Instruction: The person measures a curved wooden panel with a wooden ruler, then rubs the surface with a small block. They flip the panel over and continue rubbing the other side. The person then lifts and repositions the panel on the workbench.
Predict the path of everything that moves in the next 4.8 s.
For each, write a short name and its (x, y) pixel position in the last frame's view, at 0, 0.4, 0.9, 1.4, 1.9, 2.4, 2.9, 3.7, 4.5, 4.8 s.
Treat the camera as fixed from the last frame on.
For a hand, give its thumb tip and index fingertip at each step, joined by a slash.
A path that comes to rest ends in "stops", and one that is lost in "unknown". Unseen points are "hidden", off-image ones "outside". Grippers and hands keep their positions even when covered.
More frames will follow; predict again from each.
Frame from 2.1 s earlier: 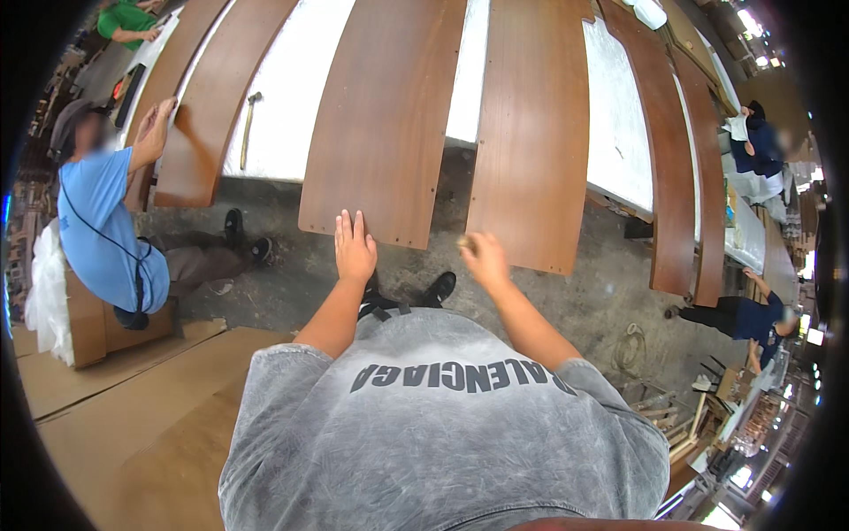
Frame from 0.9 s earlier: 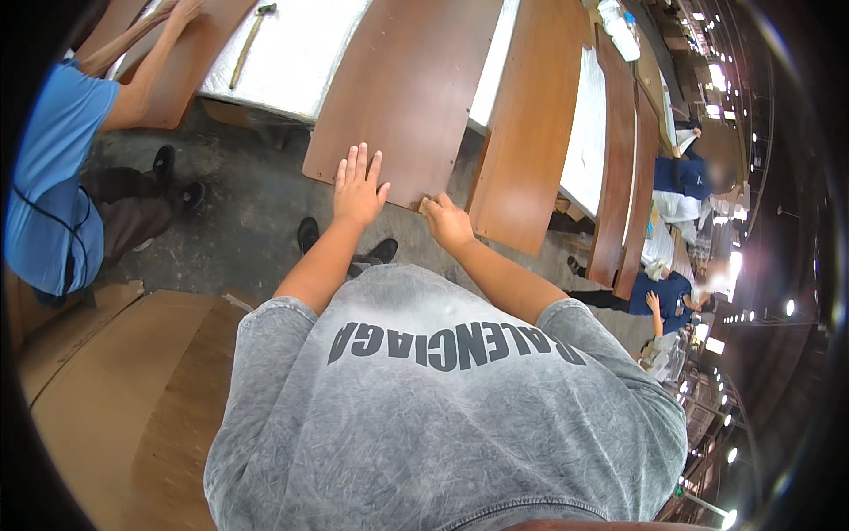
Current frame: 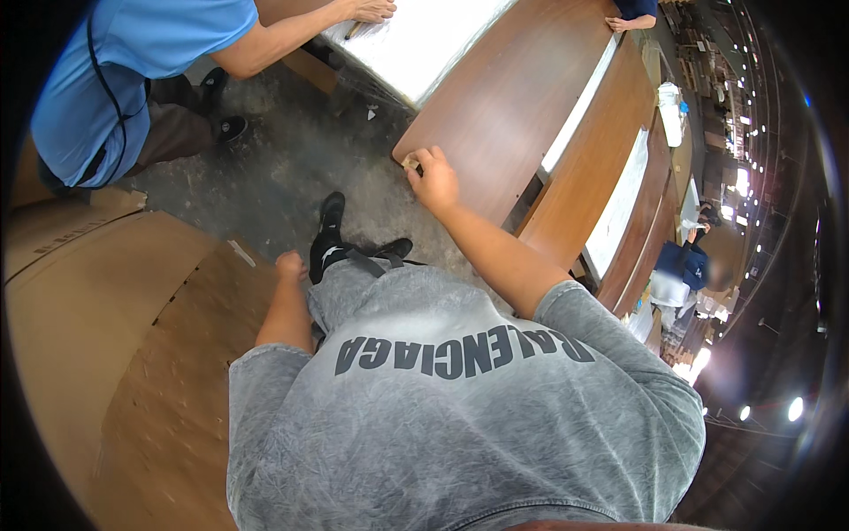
small tan block: (411, 161) (406, 159) (402, 159) (392, 153) (390, 156) (425, 159) (546, 288) (617, 232) stops
thin small stick: hidden hidden hidden hidden hidden hidden (627, 248) (627, 248) (586, 288) (574, 308)
left hand: (294, 250)/(298, 253) (339, 189)/(341, 192) (387, 165)/(393, 166) (345, 224)/(349, 226) (329, 254)/(330, 259) (345, 172)/(348, 176) (425, 169)/(408, 154) (431, 242)/(413, 249) (491, 194)/(478, 212) (494, 181)/(481, 200)
right hand: (406, 169)/(411, 157) (408, 168)/(414, 158) (407, 169)/(412, 157) (408, 170)/(409, 156) (404, 171)/(405, 157) (413, 168)/(422, 159) (538, 280)/(530, 278) (608, 229)/(610, 234) (568, 284)/(569, 285) (558, 306)/(560, 307)

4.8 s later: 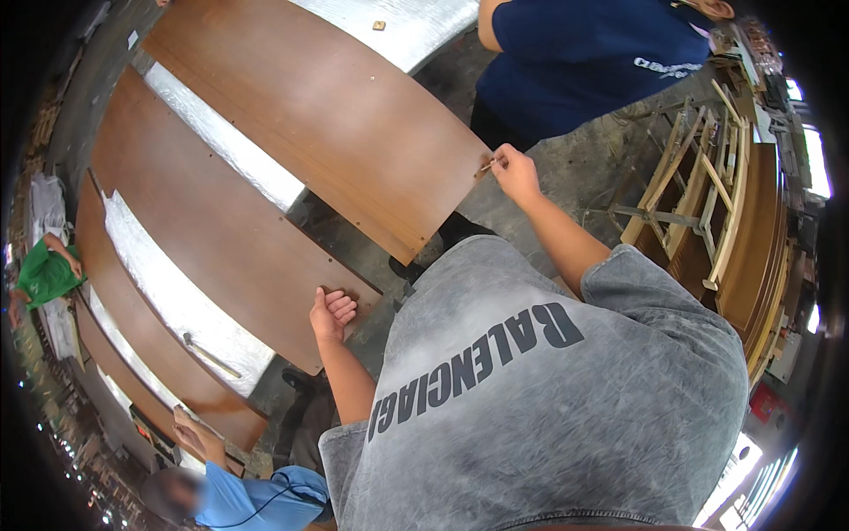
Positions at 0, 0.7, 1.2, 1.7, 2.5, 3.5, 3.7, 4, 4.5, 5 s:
right hand: (492, 166)/(495, 160) (481, 164)/(489, 161) (479, 173)/(493, 166) (478, 174)/(487, 170) (469, 181)/(474, 174) (474, 183)/(482, 173) (476, 183)/(483, 176) (479, 180)/(483, 175) (475, 176)/(486, 180) (475, 180)/(483, 172)

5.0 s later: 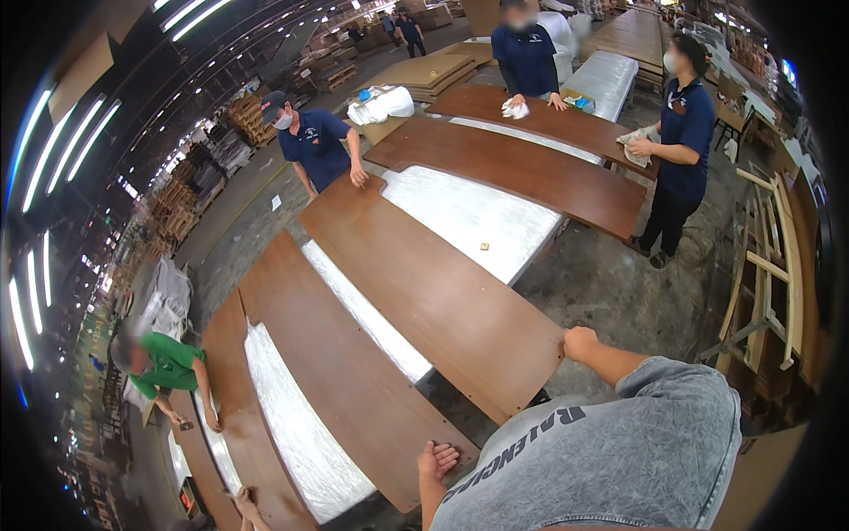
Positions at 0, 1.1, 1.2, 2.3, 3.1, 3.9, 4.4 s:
right hand: (564, 349)/(570, 343) (516, 413)/(512, 412) (516, 413)/(513, 412) (512, 421)/(516, 411) stops

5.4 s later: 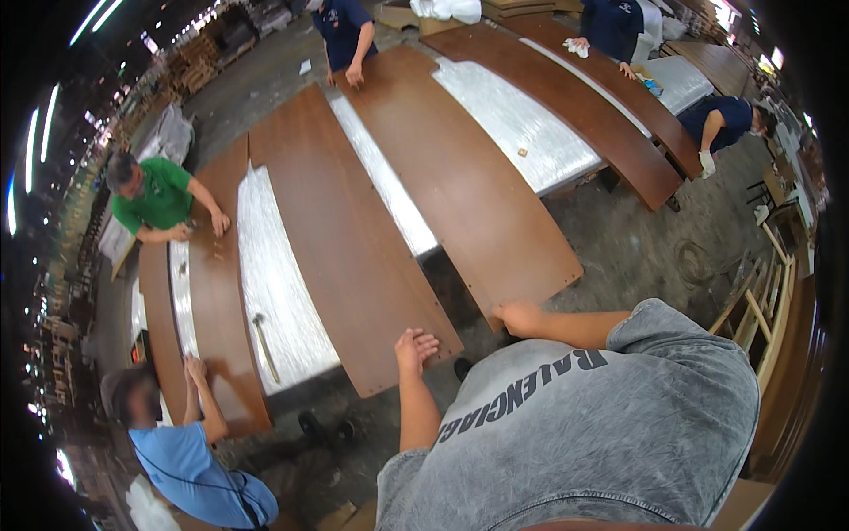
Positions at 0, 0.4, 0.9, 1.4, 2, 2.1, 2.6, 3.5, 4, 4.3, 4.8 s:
thin small stick: hidden (481, 261) (447, 238) (442, 240) (446, 243) (448, 241) (446, 237) (444, 239) (428, 160) (377, 126) (371, 131)
left hand: (408, 330)/(422, 331) (402, 320)/(402, 326) (380, 300)/(358, 303) (382, 299)/(360, 302) unknown
right hand: (503, 320)/(500, 320) (482, 265)/(479, 257) (450, 233)/(451, 231) (443, 240)/(457, 238) (447, 239)/(458, 234) (447, 241)/(461, 236) (448, 235)/(461, 229) (446, 234)/(451, 228) (427, 164)/(430, 160) (379, 124)/(381, 123) (373, 123)/(372, 124)

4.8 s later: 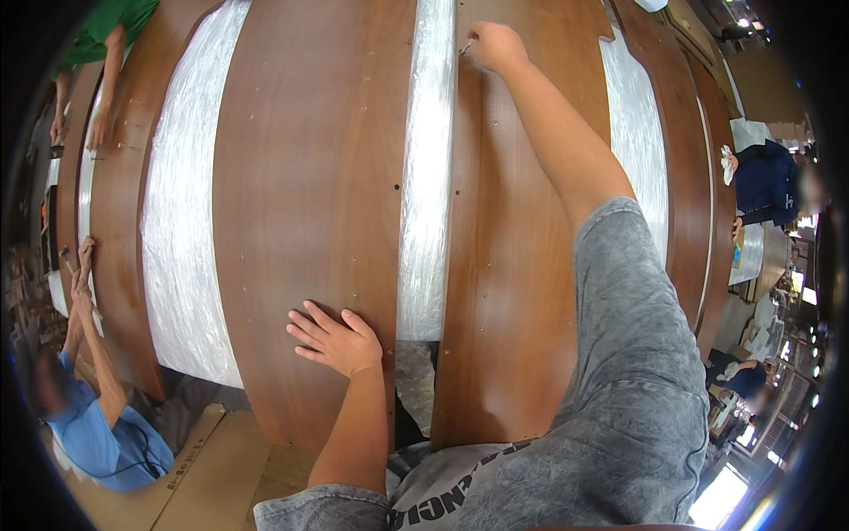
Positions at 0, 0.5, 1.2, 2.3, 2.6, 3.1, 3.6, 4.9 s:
thin small stick: (466, 48) (462, 46) hidden hidden hidden (418, 35) (411, 36) hidden
right hand: (479, 40)/(475, 39) (453, 41)/(470, 39) (467, 39)/(475, 43) (472, 40)/(470, 37) (477, 45)/(481, 44) (423, 30)/(422, 26) (409, 30)/(413, 28) (404, 32)/(420, 28)

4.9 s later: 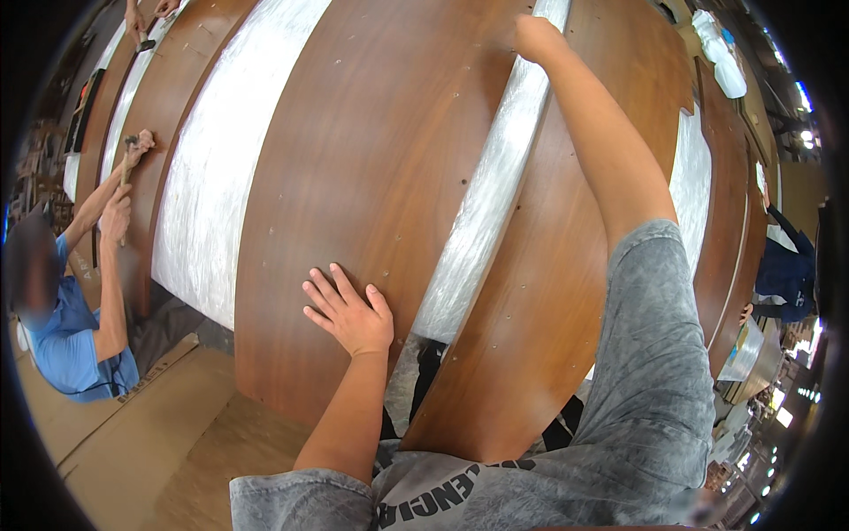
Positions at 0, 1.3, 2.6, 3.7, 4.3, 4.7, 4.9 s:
right hand: (512, 37)/(528, 39) (462, 250)/(460, 242) (424, 329)/(425, 321) (404, 321)/(420, 321) (415, 313)/(420, 308) (418, 323)/(419, 313) (411, 320)/(414, 312)

